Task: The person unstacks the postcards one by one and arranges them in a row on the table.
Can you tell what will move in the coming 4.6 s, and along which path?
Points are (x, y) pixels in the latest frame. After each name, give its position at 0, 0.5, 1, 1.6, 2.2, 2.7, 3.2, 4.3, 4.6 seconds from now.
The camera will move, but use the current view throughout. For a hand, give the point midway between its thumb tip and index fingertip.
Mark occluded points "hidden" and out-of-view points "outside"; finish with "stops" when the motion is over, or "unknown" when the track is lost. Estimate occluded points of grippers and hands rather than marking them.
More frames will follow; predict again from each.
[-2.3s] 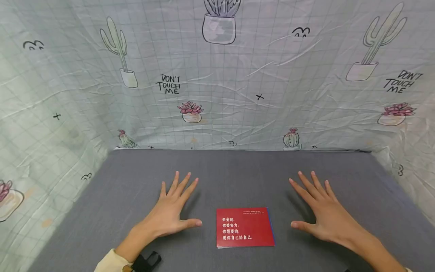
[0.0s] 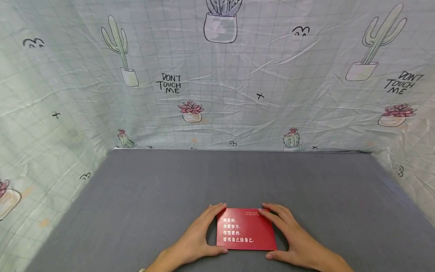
red postcard with white text: (246, 229) (244, 223) (231, 204) (214, 188) (201, 178) (194, 173) (186, 172) (178, 173) (176, 176)
left hand: (226, 228) (226, 224) (209, 207) (194, 189) (184, 178) (178, 173) (172, 172) (165, 172) (162, 174)
right hand: (261, 232) (263, 227) (248, 211) (230, 195) (218, 184) (209, 180) (199, 178) (189, 177) (186, 180)

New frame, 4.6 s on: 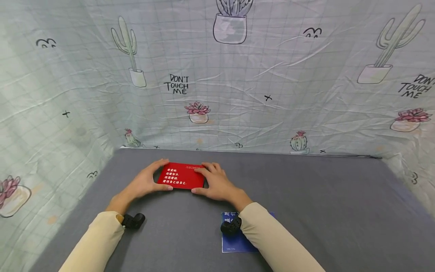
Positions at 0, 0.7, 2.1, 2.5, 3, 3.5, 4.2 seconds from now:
left hand: (168, 174) (168, 179) (169, 175) (188, 176) (206, 195) (220, 217) (228, 233)
right hand: (191, 181) (189, 183) (196, 179) (208, 185) (228, 199) (246, 217) (258, 233)

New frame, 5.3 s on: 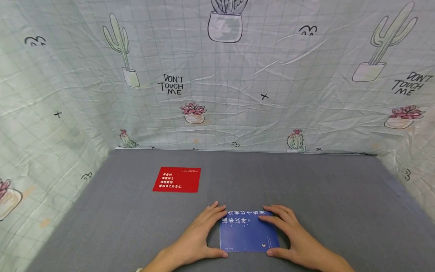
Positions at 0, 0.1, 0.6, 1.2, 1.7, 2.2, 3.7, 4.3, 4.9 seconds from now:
blue postcard with crescent moon: (248, 230) (248, 230) (248, 230) (249, 229) (249, 223) (244, 207) (228, 179) (225, 181) (224, 182)
left hand: (227, 234) (227, 234) (229, 234) (229, 232) (228, 227) (223, 210) (211, 182) (208, 183) (207, 184)
right hand: (261, 234) (261, 234) (261, 234) (263, 237) (263, 230) (258, 217) (240, 187) (236, 187) (234, 188)

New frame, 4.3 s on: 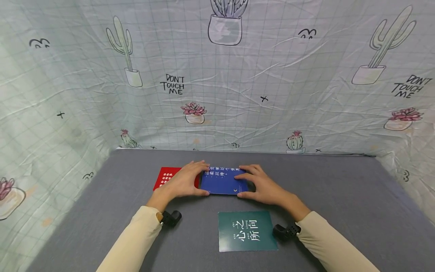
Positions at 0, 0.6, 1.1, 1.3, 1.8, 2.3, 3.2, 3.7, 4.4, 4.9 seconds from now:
right hand: (235, 187) (233, 188) (232, 188) (232, 188) (232, 188) (232, 187) (244, 190) (251, 208) (258, 231) (259, 234)

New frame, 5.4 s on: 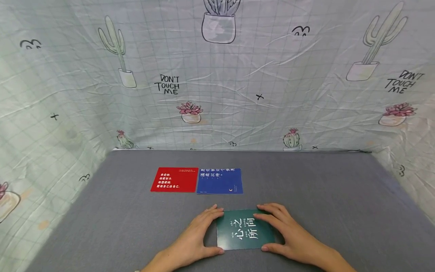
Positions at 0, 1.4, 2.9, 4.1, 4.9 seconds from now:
green postcard with four large characters: (245, 229) (245, 229) (246, 226) (246, 218) (258, 199)
left hand: (224, 233) (223, 232) (226, 232) (229, 220) (240, 201)
right hand: (256, 232) (256, 232) (257, 227) (259, 225) (272, 205)

